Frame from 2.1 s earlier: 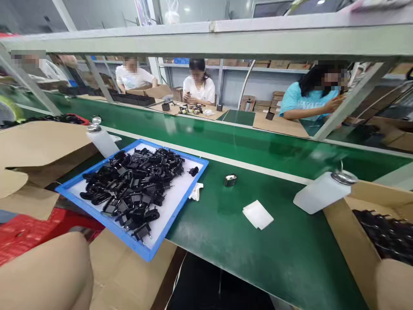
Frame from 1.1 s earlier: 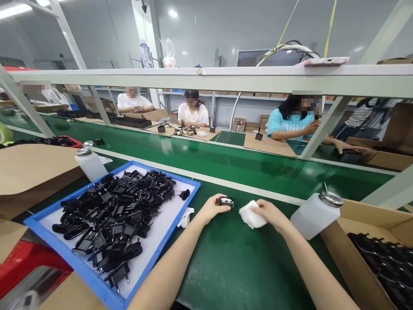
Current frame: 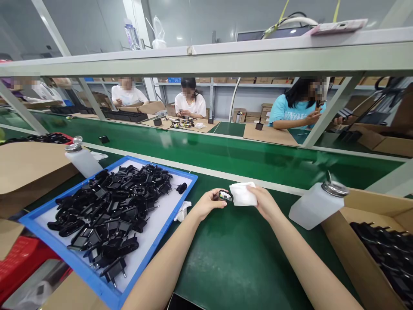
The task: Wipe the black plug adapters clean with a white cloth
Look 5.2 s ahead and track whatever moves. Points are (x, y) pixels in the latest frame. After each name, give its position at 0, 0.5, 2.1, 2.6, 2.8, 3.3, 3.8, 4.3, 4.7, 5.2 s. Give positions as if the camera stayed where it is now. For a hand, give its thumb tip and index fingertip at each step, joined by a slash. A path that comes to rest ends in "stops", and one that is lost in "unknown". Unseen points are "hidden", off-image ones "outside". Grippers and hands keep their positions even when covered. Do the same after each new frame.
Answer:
black adapter body: (225, 195) (221, 199) (198, 220) (201, 222) (202, 223) (205, 225) (208, 221) (208, 223) (210, 225) (214, 227)
white cloth: (243, 194) (229, 198) (238, 210) stops
black pronged plug cap: (182, 188) (182, 188) (207, 219) (214, 222) (212, 220) (211, 226) (210, 221) (210, 223) (212, 225) (214, 227)
right hand: (245, 186)/(241, 186) (231, 194)/(225, 190) (209, 226)/(207, 218) (210, 236)/(207, 218) (210, 235)/(210, 217) (211, 233)/(205, 222) (210, 230)/(204, 222) (212, 227)/(206, 224) (215, 228)/(209, 224) (216, 229)/(211, 224)

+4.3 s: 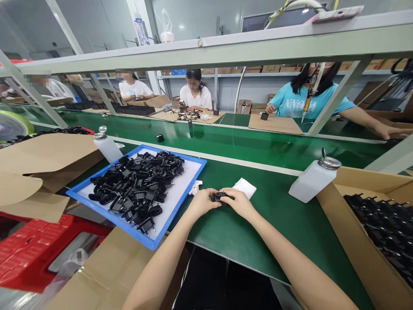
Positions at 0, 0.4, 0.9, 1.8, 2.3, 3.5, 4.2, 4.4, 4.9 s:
black adapter body: (217, 199) (218, 201) (221, 202) (220, 205) (220, 205) (226, 204) stops
black pronged plug cap: (219, 195) (221, 197) (223, 199) (222, 202) (221, 202) (233, 191) (241, 185) (254, 185) (258, 187)
left hand: (220, 204)/(219, 196) (221, 205)/(219, 196) (220, 206)/(217, 197) (224, 206)/(224, 196) (224, 207)/(224, 195) (223, 208)/(226, 203) (223, 209)/(223, 192) (224, 209)/(229, 199) (224, 209)/(229, 200)
right hand: (222, 197)/(217, 195) (224, 197)/(219, 194) (225, 197)/(221, 194) (224, 203)/(219, 200) (224, 204)/(220, 199) (233, 193)/(230, 191) (239, 186)/(239, 186) (249, 185)/(251, 184) (239, 159)/(242, 150)

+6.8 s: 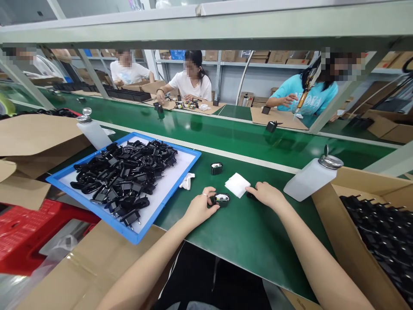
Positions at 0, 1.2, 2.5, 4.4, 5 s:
black pronged plug cap: (251, 193) (218, 197) (222, 195) hidden hidden
black adapter body: (217, 168) (217, 168) (217, 168) (225, 197) (208, 200)
white dispenser bottle with metal top: (311, 178) (311, 178) (311, 178) (311, 178) (277, 179)
left hand: (217, 205)/(215, 191) (220, 204)/(220, 190) (220, 206)/(216, 204) (225, 208)/(225, 189) (209, 207)/(207, 193)
right hand: (248, 184)/(255, 193) (225, 197)/(221, 194) (221, 205)/(217, 194) (340, 165)/(336, 173) (280, 165)/(273, 165)

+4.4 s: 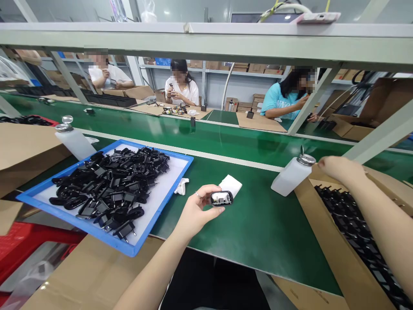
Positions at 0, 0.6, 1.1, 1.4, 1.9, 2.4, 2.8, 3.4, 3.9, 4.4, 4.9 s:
white cloth: (230, 185) (230, 185) (230, 185) (230, 185) (230, 185) (235, 178) (246, 180) (287, 146) (249, 161) (213, 207) (226, 199)
black adapter body: (221, 198) (204, 203) (206, 200) (206, 201) (206, 202) (202, 204) (203, 207) (203, 207) (212, 208) (213, 220) (208, 211)
white dispenser bottle with metal top: (292, 176) (265, 178) (269, 175) (279, 167) (276, 167) stops
left hand: (222, 208)/(221, 190) (206, 209)/(203, 195) (209, 207)/(206, 195) (209, 207)/(206, 195) (209, 208)/(205, 195) (204, 209)/(201, 197) (206, 213)/(203, 200) (206, 212)/(202, 199) (214, 217)/(210, 200) (214, 220)/(210, 208) (212, 218)/(201, 210)
right hand: (313, 162)/(311, 169) (266, 165)/(260, 165) (260, 181)/(253, 175) (285, 153)/(285, 148) (268, 151)/(270, 150) (234, 173)/(233, 170) (249, 188)/(242, 182) (290, 149)/(286, 142) (260, 168)/(253, 158) (227, 211)/(215, 205) (238, 198)/(230, 193)

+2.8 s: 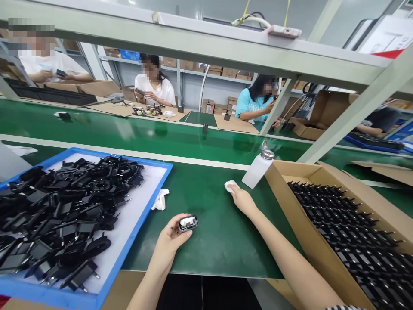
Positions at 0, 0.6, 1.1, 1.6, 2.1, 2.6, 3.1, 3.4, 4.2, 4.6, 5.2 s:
white cloth: (230, 185) (265, 150) (236, 170) (202, 233) (216, 219) (165, 248) (190, 227) (188, 220) stops
black adapter body: (188, 223) (187, 223) (198, 223) (200, 238) (194, 229) (181, 238) (173, 226) (175, 229) (178, 228) (178, 227) (177, 230)
black pronged plug cap: hidden hidden hidden hidden hidden hidden hidden hidden (151, 176) (184, 220) (181, 223)
left hand: (192, 229)/(187, 214) (191, 229)/(186, 214) (201, 234)/(195, 213) (201, 238)/(196, 225) (198, 236)/(185, 230) (182, 234)/(186, 229) (173, 239)/(160, 229) (179, 236)/(173, 222) (175, 235)/(172, 218) (184, 231)/(179, 213) (183, 231)/(179, 213)
right hand: (232, 192)/(226, 186) (268, 151)/(264, 145) (244, 173)/(236, 164) (215, 226)/(201, 221) (225, 209)/(216, 203) (195, 236)/(188, 220) (210, 209)/(200, 206) (196, 188)/(192, 175) (152, 182)/(148, 171) (190, 219)/(185, 219) (183, 227)/(182, 225)

